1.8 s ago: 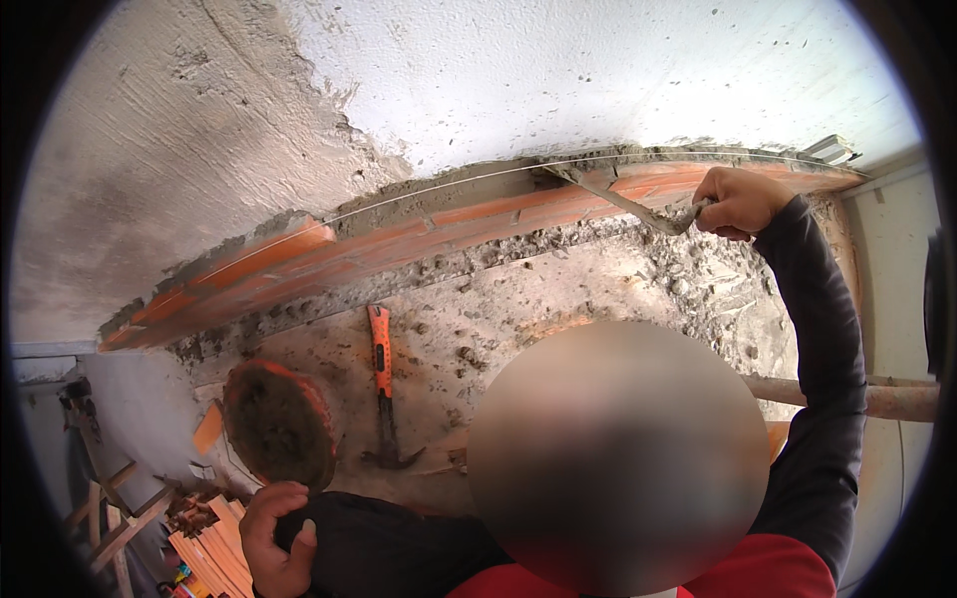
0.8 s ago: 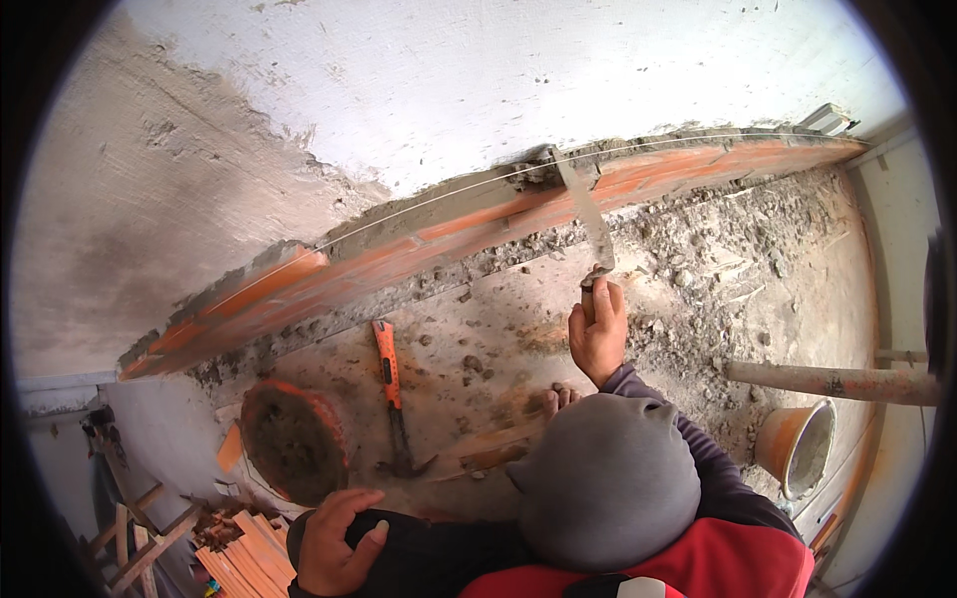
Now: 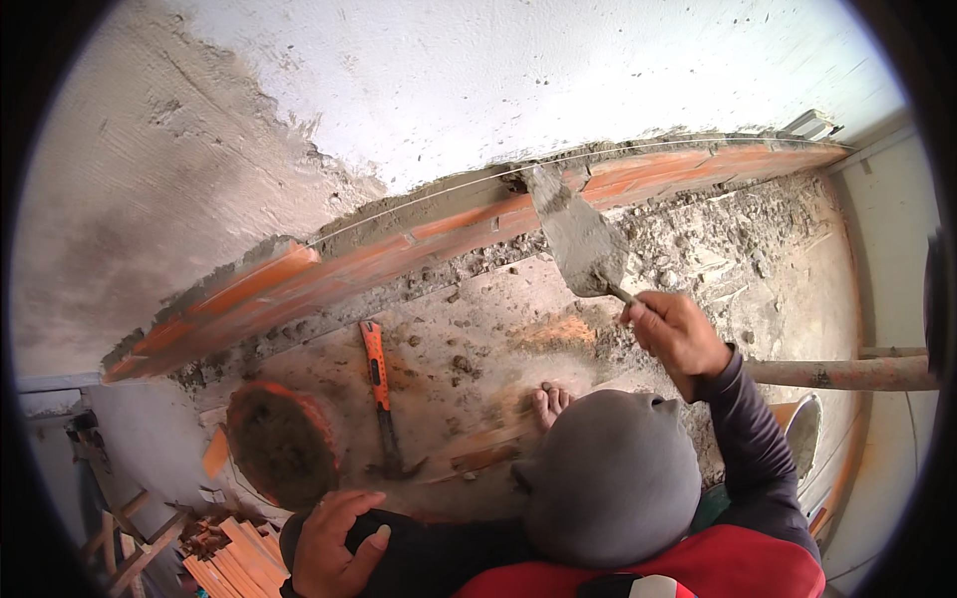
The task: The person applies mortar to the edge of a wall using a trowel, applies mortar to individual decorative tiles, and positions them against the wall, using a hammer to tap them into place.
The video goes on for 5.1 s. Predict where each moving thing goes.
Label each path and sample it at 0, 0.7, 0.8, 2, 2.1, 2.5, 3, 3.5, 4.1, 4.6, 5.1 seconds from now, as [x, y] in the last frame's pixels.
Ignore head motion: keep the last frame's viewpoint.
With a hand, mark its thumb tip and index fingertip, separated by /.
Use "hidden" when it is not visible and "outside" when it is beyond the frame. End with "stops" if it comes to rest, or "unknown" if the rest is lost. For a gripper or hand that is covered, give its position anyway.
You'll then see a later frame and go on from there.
steel trowel with wooden handle: [585, 247] [593, 218] [601, 217] [507, 249] [518, 265] [567, 227] [436, 306] [366, 412] [372, 410] [369, 355] [303, 355]
left hand: [390, 535]/[378, 500] [398, 540]/[384, 501] [396, 544]/[381, 505] [387, 524]/[372, 493] [385, 525]/[370, 493] [387, 523]/[372, 490] [320, 561]/[307, 533] outside/[324, 595] outside/[320, 583] [320, 576]/[308, 542] outside
right hand: [634, 310]/[636, 333] [640, 247]/[666, 274] [649, 245]/[674, 276] [521, 309]/[526, 318] [541, 323]/[549, 329] [587, 281]/[596, 287] [504, 346]/[513, 338] [413, 386]/[388, 385] [417, 410]/[446, 419] [428, 371]/[438, 363] [351, 360]/[357, 355]

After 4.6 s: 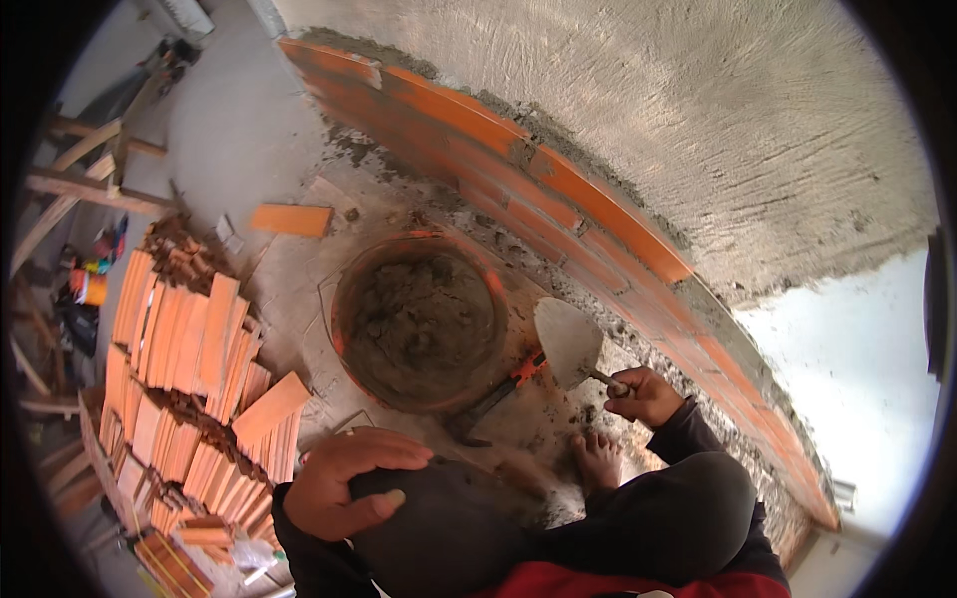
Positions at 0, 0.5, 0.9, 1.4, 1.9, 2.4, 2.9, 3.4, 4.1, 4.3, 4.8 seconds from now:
steel trowel with wooden handle: [571, 347] [527, 284] [546, 232] [535, 231] [572, 216] [557, 198] [484, 315] [477, 301] [388, 144] [320, 152] [243, 213]
left hand: [396, 506]/[417, 460] outside outside outside/[337, 589] outside/[345, 592] outside/[345, 594] outside/[343, 586] outside/[361, 565] outside/[352, 597] outside outside
right hand: [604, 408]/[615, 410] [567, 339]/[562, 336] [583, 292]/[581, 300] [577, 286]/[580, 286] [602, 277]/[602, 294] [599, 247]/[602, 264] [554, 329]/[570, 309] [523, 307]/[557, 278] [477, 164]/[489, 147] [363, 173]/[376, 159] [276, 230]/[287, 220]

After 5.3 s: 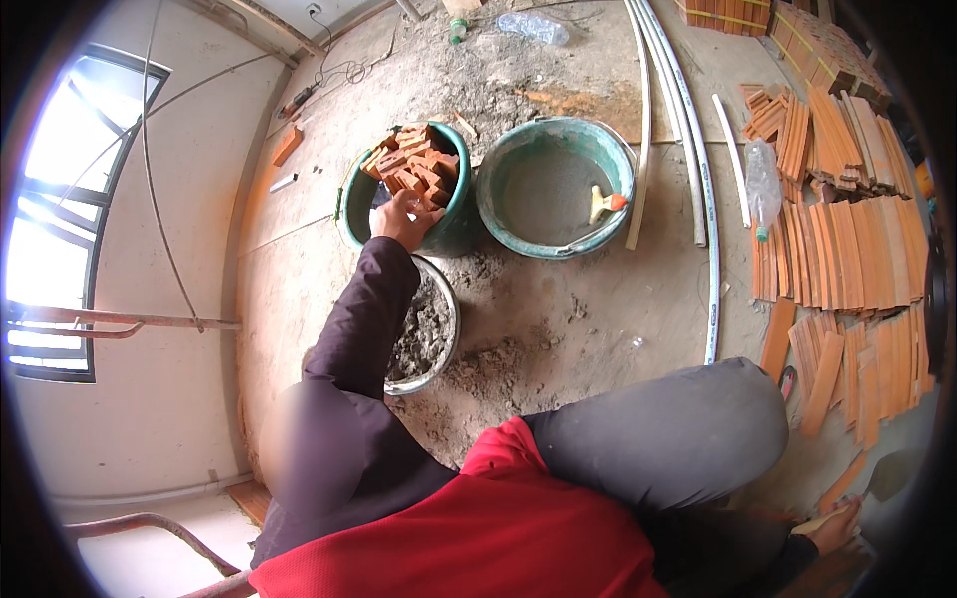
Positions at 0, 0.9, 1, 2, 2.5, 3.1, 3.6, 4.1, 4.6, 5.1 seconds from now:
steel trowel with wooden handle: [888, 478] [868, 481] [869, 481] [873, 464] [874, 454] [866, 445] [882, 466] [857, 499] [825, 502] [809, 376]
ribbed terracotta tile: hidden [407, 193] [408, 192] [512, 248] [365, 305] [343, 333] [380, 328] [683, 297] [793, 266] [683, 203]
pale green bucket of mortar: [417, 324] [417, 324] [417, 324] [417, 324] [417, 324] [417, 324] [487, 361] [686, 342] [759, 315] [739, 306]
left hand: [441, 215]/[418, 202] [402, 180]/[390, 177] [397, 175]/[383, 174] [470, 231]/[516, 220] [377, 294]/[372, 284] [344, 308]/[346, 325] [379, 307]/[394, 312] [695, 307]/[698, 291] [797, 273]/[795, 257] [690, 221]/[703, 213]
right hand: [857, 502]/[856, 497] [835, 507]/[830, 502] [835, 506]/[830, 502] [839, 491]/[836, 487] [841, 487]/[838, 481] [831, 484]/[828, 475] [852, 498]/[848, 493] [814, 542]/[815, 538] [786, 546]/[787, 546] [811, 442]/[822, 439]

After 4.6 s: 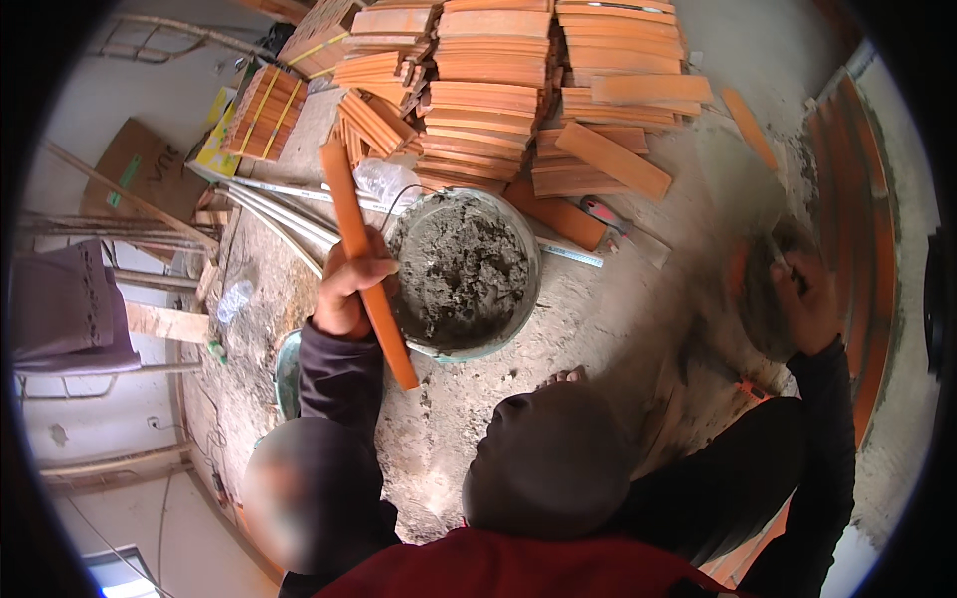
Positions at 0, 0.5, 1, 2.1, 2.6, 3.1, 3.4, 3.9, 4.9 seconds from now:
steel trowel with wooden handle: [745, 194] [539, 227] [459, 253] [475, 256] [514, 274] [514, 302] [503, 249] [486, 285] [503, 292]
ribbed terracotta tile: [368, 266] [305, 355] [336, 374] [427, 425] [427, 424] [413, 415] [401, 409] [421, 420] [402, 413]
left hand: [366, 271]/[369, 252] [315, 361]/[325, 332] [342, 386]/[352, 355] [429, 433]/[433, 395] [403, 415]/[429, 393] [373, 417]/[416, 381] [354, 406]/[400, 373] [403, 407]/[413, 394] [362, 411]/[390, 386]
right hand: [778, 272]/[782, 265] [618, 246]/[625, 223] [510, 246]/[506, 231] [493, 231]/[508, 221] [532, 250]/[541, 228] [552, 293]/[572, 272] [552, 254]/[559, 239] [534, 272]/[536, 261] [543, 266]/[547, 259]

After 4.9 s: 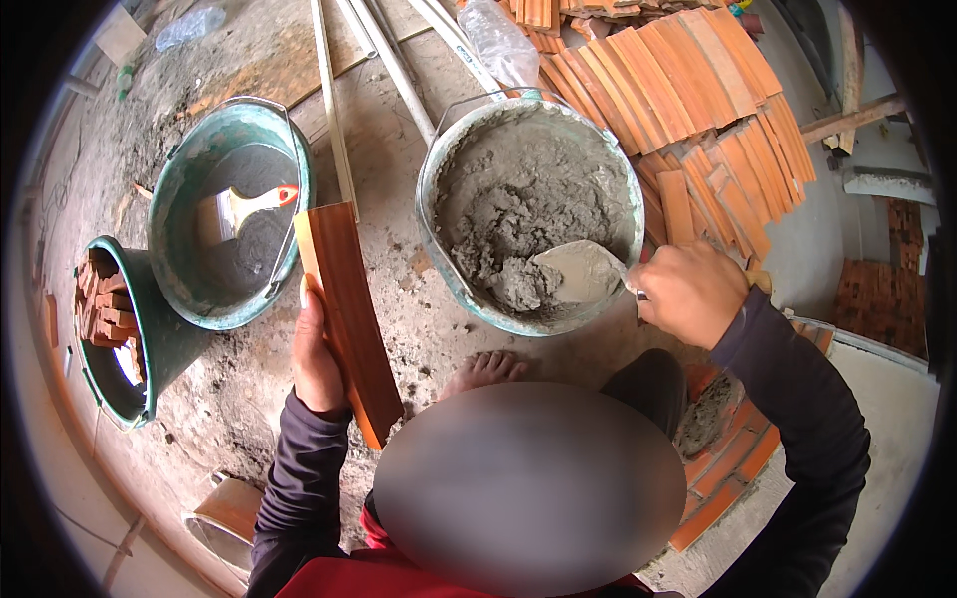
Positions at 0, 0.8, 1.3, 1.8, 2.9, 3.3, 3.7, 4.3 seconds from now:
steel trowel with wooden handle: [580, 272] [689, 237] [662, 247] [670, 250] [637, 255] [592, 274] [581, 304] [658, 229]
ribbed terracotta tile: [350, 323] [528, 192] [578, 226] [585, 220] [577, 229] [542, 222] [527, 228] [518, 208]
left hand: [295, 291]/[344, 270] [444, 179]/[524, 148] [502, 197]/[586, 180] [516, 183]/[598, 173] [515, 148]/[593, 149] [492, 122]/[565, 126] [477, 137]/[549, 145] [473, 107]/[547, 128]
right hand: [653, 294]/[653, 288] [681, 402]/[685, 360] [629, 408]/[663, 340] [632, 413]/[666, 345] [645, 394]/[664, 347] [628, 373]/[638, 345] [645, 365]/[648, 349] [654, 369]/[650, 334]

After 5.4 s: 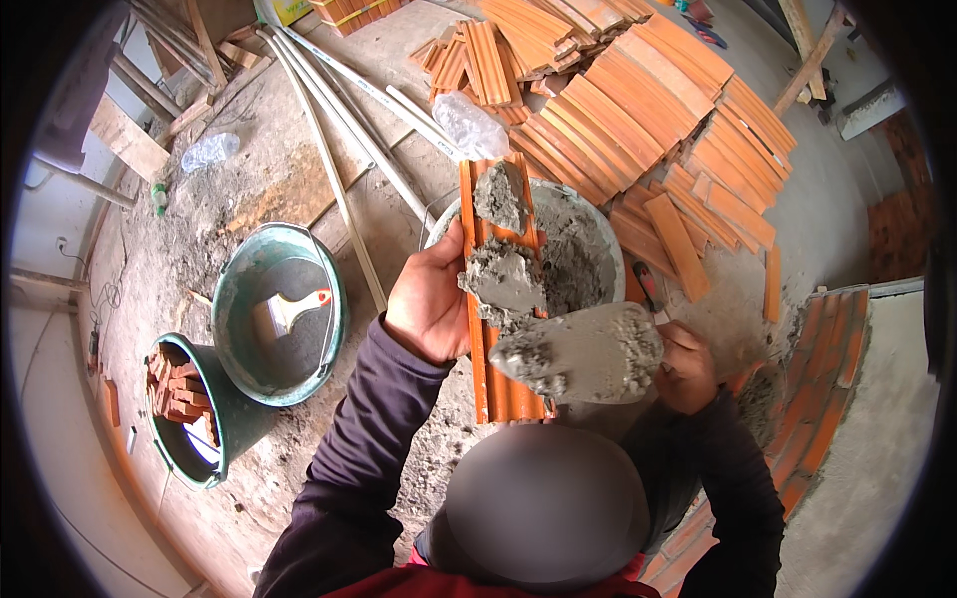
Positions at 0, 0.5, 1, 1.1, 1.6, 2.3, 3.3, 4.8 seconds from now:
steel trowel with wooden handle: [591, 354] [628, 282] [575, 299] [570, 302] [576, 317] [616, 306] [620, 251] [568, 305]
ribbed terracotta tile: [505, 289] [402, 282] [366, 319] [363, 320] [369, 305] [432, 253] [392, 308] [396, 334]
left hand: [450, 222]/[512, 217] [335, 246]/[383, 213] [296, 304]/[331, 266] [294, 306]/[329, 267] [303, 299]/[334, 257] [364, 262]/[386, 216] [324, 278]/[363, 244] [337, 306]/[378, 281]
right hand: [653, 365]/[656, 358] [710, 315]/[710, 293] [628, 304]/[639, 306] [622, 304]/[634, 305] [647, 318]/[654, 301] [654, 417]/[661, 377] [696, 292]/[701, 279] [644, 325]/[644, 313]

